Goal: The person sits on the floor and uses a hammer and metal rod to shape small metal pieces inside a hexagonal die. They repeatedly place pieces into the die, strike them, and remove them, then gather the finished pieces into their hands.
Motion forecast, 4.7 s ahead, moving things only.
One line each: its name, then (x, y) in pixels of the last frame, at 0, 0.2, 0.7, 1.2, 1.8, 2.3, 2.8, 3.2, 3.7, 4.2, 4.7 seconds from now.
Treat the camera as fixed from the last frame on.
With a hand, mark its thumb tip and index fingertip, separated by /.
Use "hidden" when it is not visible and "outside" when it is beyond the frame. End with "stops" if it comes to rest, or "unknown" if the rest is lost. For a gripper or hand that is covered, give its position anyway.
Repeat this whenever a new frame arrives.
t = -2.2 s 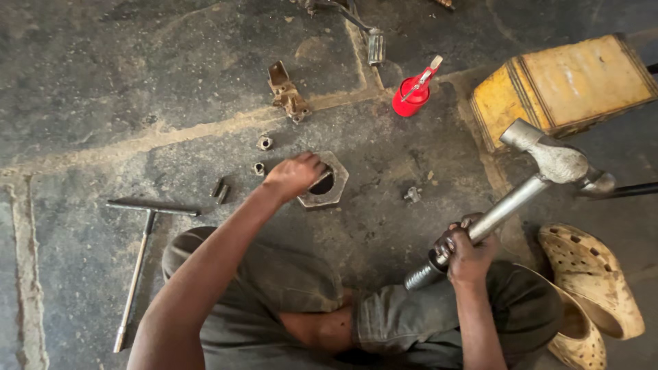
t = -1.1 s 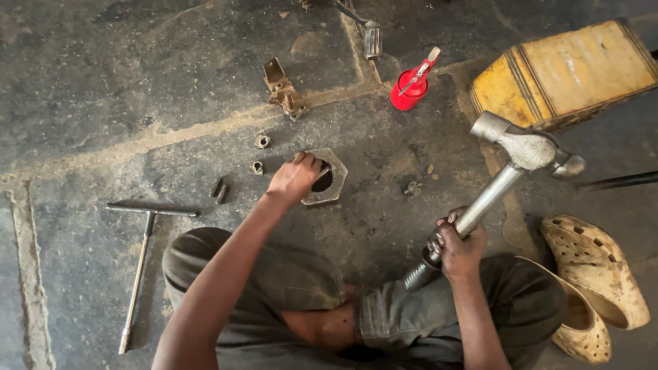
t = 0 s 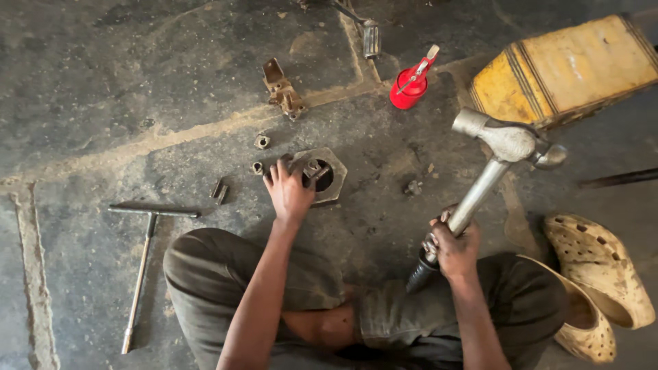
ball-peen hammer: (478, 195) (485, 193) (484, 191) (484, 191) (486, 192) (456, 193) (393, 184) (443, 153) (402, 176) (519, 149) (407, 171)
left hand: (312, 180)/(303, 159) (315, 181)/(303, 165) (314, 178)/(305, 159) (322, 175)/(313, 162) (320, 177)/(312, 166) (325, 173)/(303, 152) (295, 185)/(258, 165) (278, 175)/(251, 167) (257, 174)/(240, 170) (266, 175)/(253, 170) (264, 174)/(254, 169)
right hand: (436, 225)/(446, 217) (441, 223)/(450, 216) (441, 222)/(450, 214) (441, 221)/(451, 213) (442, 220)/(452, 213) (421, 225)/(432, 220) (399, 208)/(403, 196) (403, 186)/(407, 181) (412, 206)/(419, 191) (453, 135)/(470, 126) (407, 198)/(412, 194)

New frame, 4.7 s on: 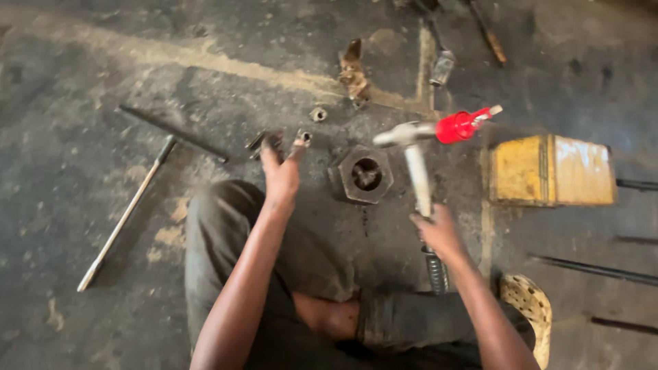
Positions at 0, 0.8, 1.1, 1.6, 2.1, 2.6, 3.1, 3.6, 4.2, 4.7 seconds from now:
ball-peen hammer: (422, 193) (474, 224) (444, 222) (410, 227) (397, 218) (403, 206) stops
small metal block with hole: (366, 175) (359, 164) (361, 201) (379, 262) (375, 245) (364, 205) (357, 163) (359, 166) (353, 165) (358, 161)
left hand: (301, 144)/(285, 133) (351, 183)/(360, 163) (351, 207)/(358, 194) (362, 265)/(370, 236) (364, 256)/(369, 230) (359, 215)/(364, 188) (345, 178)/(356, 160) (356, 178)/(347, 154) (356, 174)/(335, 146) (352, 177)/(342, 145)
right hand: (413, 216)/(417, 214) (431, 238)/(443, 237) (419, 229)/(424, 229) (396, 228)/(399, 232) (388, 218)/(386, 218) (378, 226)/(386, 201) (382, 214)/(401, 191) (381, 217)/(401, 194) (376, 217)/(397, 193) (378, 213)/(394, 195)

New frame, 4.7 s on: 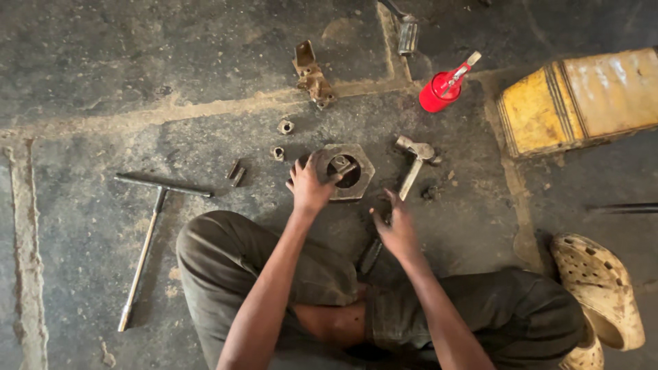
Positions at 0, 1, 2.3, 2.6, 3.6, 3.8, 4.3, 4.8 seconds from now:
ball-peen hammer: (402, 195) (402, 195) (402, 195) (402, 195) (387, 201) (395, 205) (442, 237) (436, 245)
T-handle socket wrench: (148, 238) (148, 238) (148, 238) (148, 238) (124, 256) (93, 211) (212, 192) (342, 165)
small metal block with hole: (340, 162) (342, 166) (352, 165) (341, 163) (329, 170) stops
left hand: (338, 179)/(320, 151) (305, 150)/(296, 144) (300, 148)/(297, 145) (297, 147)/(295, 143) (146, 209)/(133, 204) (112, 200)/(103, 199) (210, 146)/(212, 157) (348, 140)/(340, 149)
right hand: (371, 209)/(384, 187) (339, 176)/(344, 155) (342, 169)/(363, 160) (334, 165)/(340, 156) (381, 191)/(395, 191) (393, 187)/(390, 191) (431, 214)/(432, 211) (430, 215)/(430, 211)

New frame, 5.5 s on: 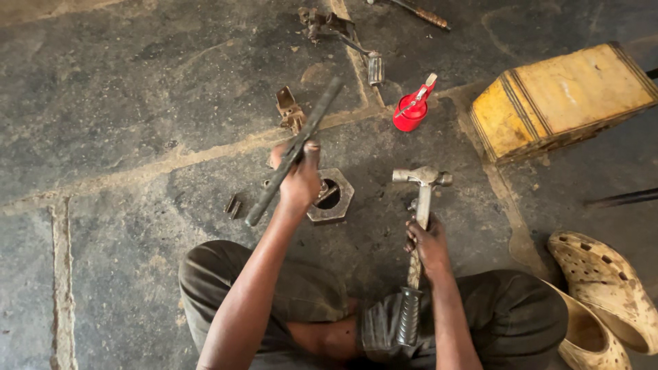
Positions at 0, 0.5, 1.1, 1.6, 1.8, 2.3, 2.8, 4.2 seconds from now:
ball-peen hammer: (417, 247) (417, 245) (414, 246) (413, 245) (413, 245) (412, 246) (412, 247) (526, 222)
T-handle socket wrench: (300, 157) (347, 168) (346, 169) (344, 171) (342, 169) (341, 168) (343, 168) (345, 158)
left hand: (316, 139)/(316, 161) (368, 159)/(375, 153) (367, 161)/(367, 163) (365, 164)/(357, 174) (362, 162)/(355, 173) (364, 158)/(357, 168) (364, 157)/(358, 167) (364, 154)/(358, 156)
right hand: (410, 223)/(412, 216) (408, 224)/(411, 213) (404, 224)/(409, 213) (402, 225)/(407, 213) (401, 224)/(407, 212) (400, 224)/(407, 211) (400, 225)/(404, 216) (484, 228)/(503, 211)

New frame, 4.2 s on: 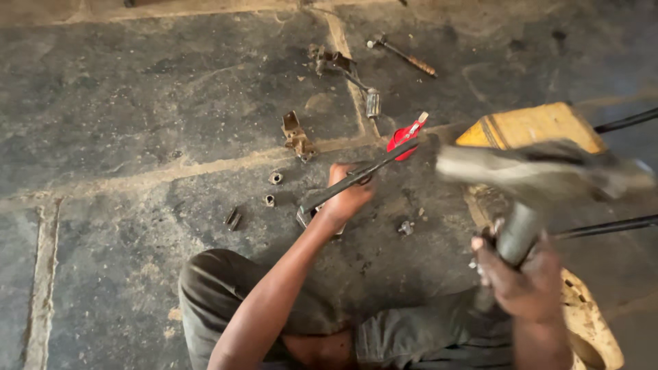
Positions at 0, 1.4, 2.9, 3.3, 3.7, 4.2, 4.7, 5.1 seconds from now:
ball-peen hammer: (517, 238) (567, 231) (498, 243) (434, 258) (407, 239) (387, 228) stops
T-handle socket wrench: (355, 180) (356, 180) (304, 142) (150, 142) (141, 207) (173, 260) (190, 274) (190, 274)
small metal block with hole: hidden hidden hidden (332, 195) (332, 195) (332, 195) (346, 197) (426, 211)
left hand: (370, 178)/(364, 180) (369, 185)/(363, 184) (343, 147)/(337, 152) (164, 111)/(177, 128) (164, 199)/(160, 202) (185, 229)/(179, 228) (253, 199)/(253, 193) (325, 200)/(326, 196)
right hand: (479, 246)/(495, 231) (523, 243)/(540, 223) (469, 253)/(471, 246) (429, 235)/(430, 232) (396, 219)/(395, 222) (352, 194)/(356, 186) (340, 200)/(346, 189) (401, 226)/(411, 214)

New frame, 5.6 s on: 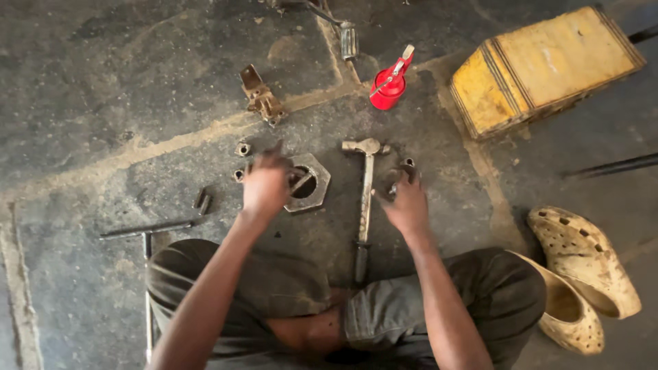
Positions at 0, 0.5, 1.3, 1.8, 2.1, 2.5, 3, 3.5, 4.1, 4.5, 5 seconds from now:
small metal block with hole: (409, 163) (409, 163) (409, 163) (398, 147) (276, 170) (252, 157) (239, 152) stops
small metal block with protruding pin: (394, 189) (394, 189) (394, 189) (394, 189) (394, 189) (394, 189) (407, 175) (330, 221) (311, 273) (304, 272) (288, 169)
short metal pin: hidden (333, 307) (248, 186) (202, 176) (239, 187) stops
pair of short metal pins: (203, 200) (203, 200) (203, 200) (203, 200) (203, 200) (203, 200) (196, 187) (199, 185) stops
left hand: (288, 179)/(289, 164) (324, 305)/(320, 286) (252, 194)/(254, 181) (218, 175)/(205, 166) (144, 189)/(134, 185) (178, 181)/(163, 174) (205, 185)/(197, 177) (209, 180)/(202, 176) stops
right hand: (375, 192)/(395, 170) (364, 197)/(374, 178) (442, 169)/(452, 162) (384, 145)/(394, 138) (268, 177)/(269, 155) (256, 155)/(258, 130) (396, 173)/(410, 161) (337, 242)/(334, 211) (299, 302)/(315, 240) (296, 302)/(308, 242) (294, 178)/(284, 158)

